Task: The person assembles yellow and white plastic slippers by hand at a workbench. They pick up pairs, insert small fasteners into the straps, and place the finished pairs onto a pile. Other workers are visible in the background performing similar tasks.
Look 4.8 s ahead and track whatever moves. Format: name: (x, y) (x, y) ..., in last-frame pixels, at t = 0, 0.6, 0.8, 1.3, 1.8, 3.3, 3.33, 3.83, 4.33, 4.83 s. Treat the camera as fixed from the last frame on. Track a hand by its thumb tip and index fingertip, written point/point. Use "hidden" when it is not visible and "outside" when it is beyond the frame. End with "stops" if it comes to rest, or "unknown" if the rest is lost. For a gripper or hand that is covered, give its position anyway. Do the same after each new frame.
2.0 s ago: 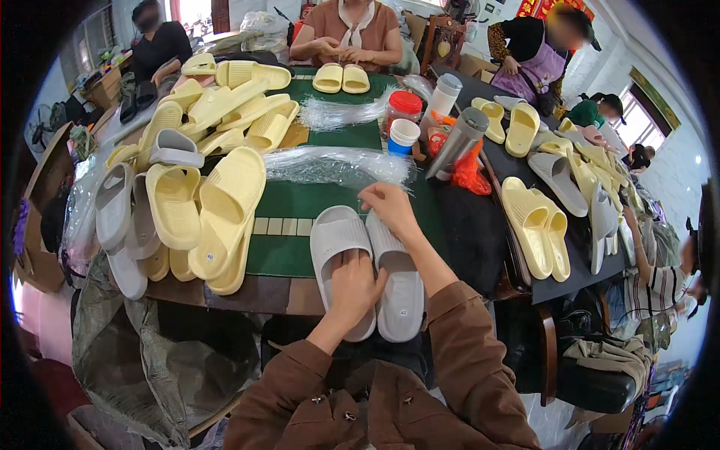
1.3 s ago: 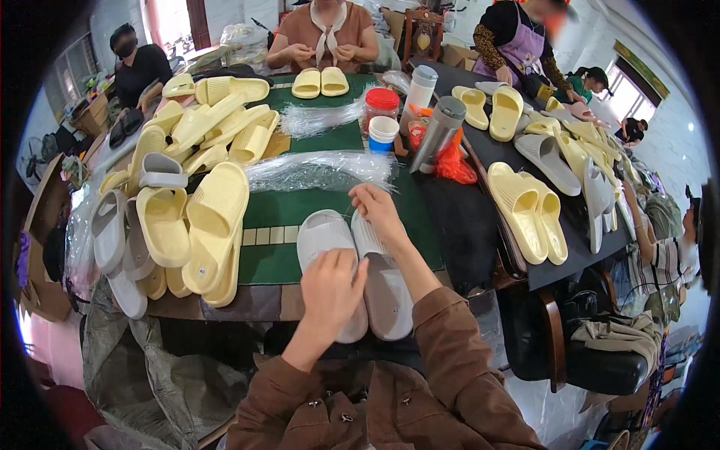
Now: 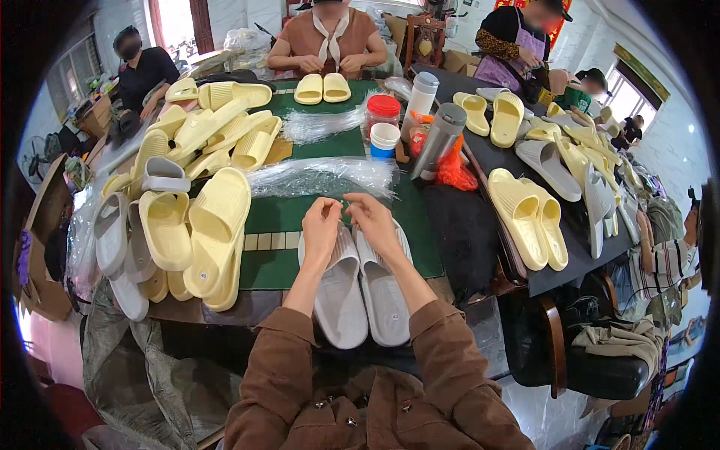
gray slipper (left foot): (336, 283) (336, 283) (336, 283) (336, 283) (336, 283) (336, 283) (336, 283) (336, 283) (336, 283) (330, 269)
thin clear plastic strip: (343, 209) (345, 206) (344, 207) (344, 208) (343, 209) (475, 221) (482, 222) (475, 248) (466, 273) (466, 273)
left hand: (338, 204)/(339, 207) (342, 206)/(343, 209) (341, 206)/(342, 209) (341, 209)/(341, 210) (338, 208)/(340, 207) (341, 215)/(344, 201) (343, 215)/(345, 201) (344, 217)/(349, 211) (354, 229)/(365, 219) (377, 298)/(373, 269)
right hand: (353, 206)/(345, 200) (351, 208)/(347, 205) (350, 209)/(346, 206) (349, 209)/(348, 206) (352, 205)/(349, 205) (541, 212)/(537, 210) (549, 214)/(547, 211) (529, 206)/(540, 214) stops

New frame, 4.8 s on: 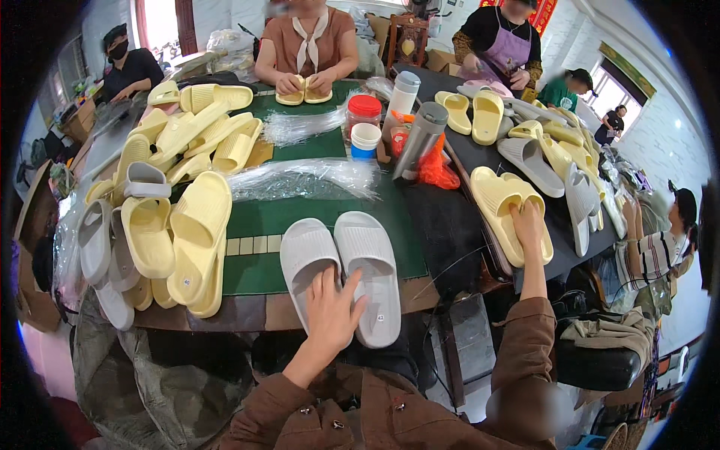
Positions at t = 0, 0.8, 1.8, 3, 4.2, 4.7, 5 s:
gray slipper (left foot): (312, 272) (313, 273) (288, 268) (94, 238) stops
gray slipper (right foot): (370, 277) (365, 281) (351, 277) (135, 200) (125, 204) stops
yellow slipper (left foot): (497, 214) (516, 205) (410, 260) (337, 281) (293, 270) stops
yellow slipper (right foot): (529, 215) (537, 194) (429, 247) (384, 268) (343, 266) stops
left hand: (361, 300)/(355, 271) (356, 293)/(349, 269) (325, 304)/(320, 290) (119, 206)/(106, 196) (325, 261)/(326, 235) stops
right hand: (513, 205)/(523, 207) (536, 208)/(538, 201) (431, 260)/(424, 252) (365, 268)/(376, 269) (408, 122)/(377, 113) (399, 178)/(395, 173) (375, 197)/(371, 195)

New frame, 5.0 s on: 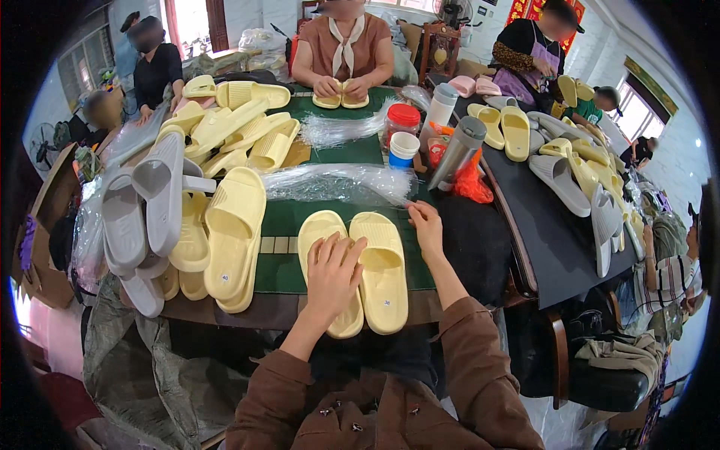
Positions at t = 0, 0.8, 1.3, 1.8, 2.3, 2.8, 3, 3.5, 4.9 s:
thin clear plastic strip: hidden hidden (392, 208) (409, 207) (381, 224) (373, 249) (373, 249) (373, 253) (378, 257)
right hand: (413, 207)/(408, 204) (401, 203)/(397, 205) (403, 208)/(397, 209) (425, 206)/(419, 205) (414, 208)/(402, 210) (394, 240)/(385, 235) (390, 245)/(381, 240) (399, 242)/(388, 238) (404, 243)/(391, 238)

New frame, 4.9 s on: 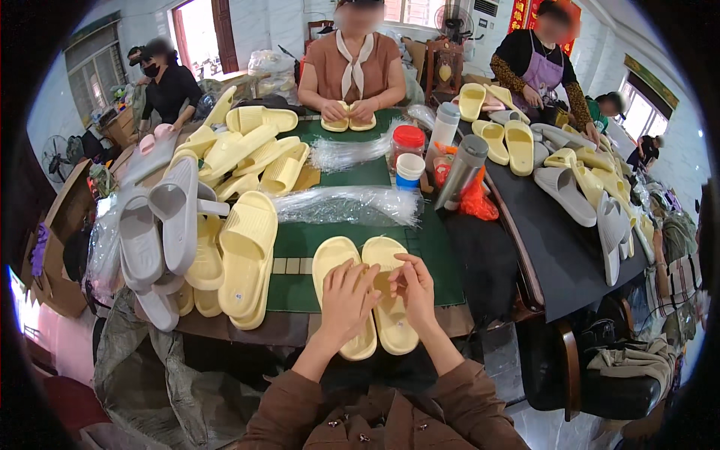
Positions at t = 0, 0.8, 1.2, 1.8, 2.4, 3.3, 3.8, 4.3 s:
thin clear plastic strip: (384, 277) (385, 333) (386, 343) (385, 360) (383, 325) (383, 314) hidden hidden
left hand: (377, 293)/(375, 267) (387, 337)/(397, 351) (393, 340)/(405, 359) (374, 328)/(378, 316) (367, 333)/(376, 323) (368, 325)/(350, 295) (378, 307)/(353, 285) (381, 309)/(357, 289)
right hand: (409, 263)/(396, 258) (385, 305)/(371, 294) (386, 310)/(369, 319) (396, 289)/(387, 302) (401, 298)/(390, 273) (402, 305)/(394, 300) (379, 286)/(383, 285) (377, 276)/(380, 280)

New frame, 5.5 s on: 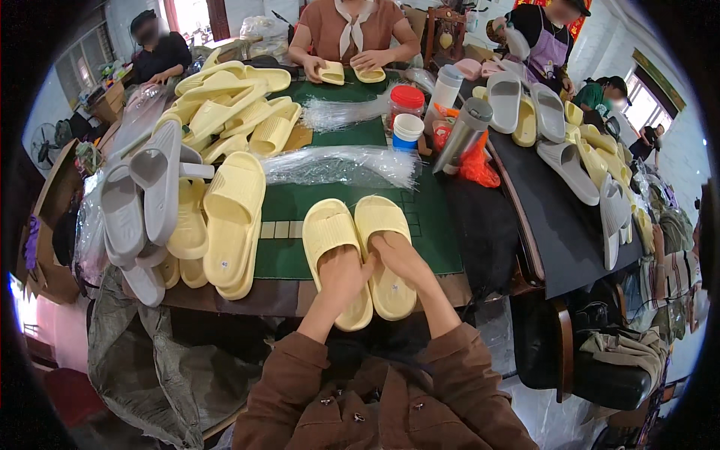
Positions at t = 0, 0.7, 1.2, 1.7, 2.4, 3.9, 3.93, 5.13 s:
yellow slipper (left foot): (335, 262) (335, 260) (334, 260) (335, 262) (335, 258) (311, 246) (310, 245) (294, 213)
left hand: (372, 256)/(351, 249) (390, 284)/(352, 247) (380, 273)/(351, 250) (375, 291)/(350, 258) (372, 260)/(351, 248) (342, 245)/(324, 232) (339, 244)/(321, 232) (341, 230)/(323, 236)
right hand: (375, 235)/(373, 245) (369, 236)/(368, 244) (370, 238)/(371, 243) (378, 232)/(377, 234) (371, 232)/(373, 232) (362, 258)/(360, 243) (369, 266)/(364, 251) (615, 295)/(629, 298)

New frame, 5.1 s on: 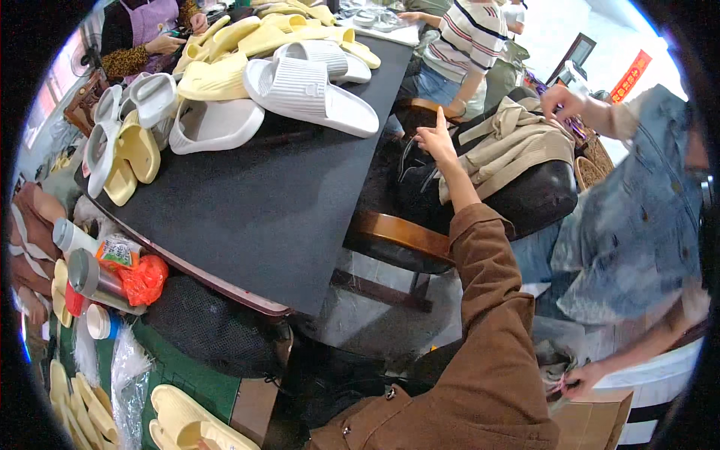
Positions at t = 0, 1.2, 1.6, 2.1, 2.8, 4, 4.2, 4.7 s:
yellow slipper (left foot): (167, 441) (205, 441) (206, 439) (205, 440) (206, 440) (205, 443) outside outside
thin clear plastic strip: hidden hidden hidden (150, 382) (150, 395) (155, 405) (155, 402) (149, 412)
left hand: (185, 414)/(190, 424) (208, 423)/(212, 432) (210, 423)/(209, 430) (205, 423)/(197, 424) (205, 422)/(201, 425) (204, 427)/(201, 428) (216, 449)/(203, 441) (155, 427)/(150, 424)
right hand: (418, 127)/(438, 108) (191, 419)/(179, 412) (155, 386)/(151, 378) (150, 379)/(150, 377) (139, 389)/(138, 387) (138, 396)/(141, 394) (134, 387)/(139, 388) (134, 385)/(138, 386)

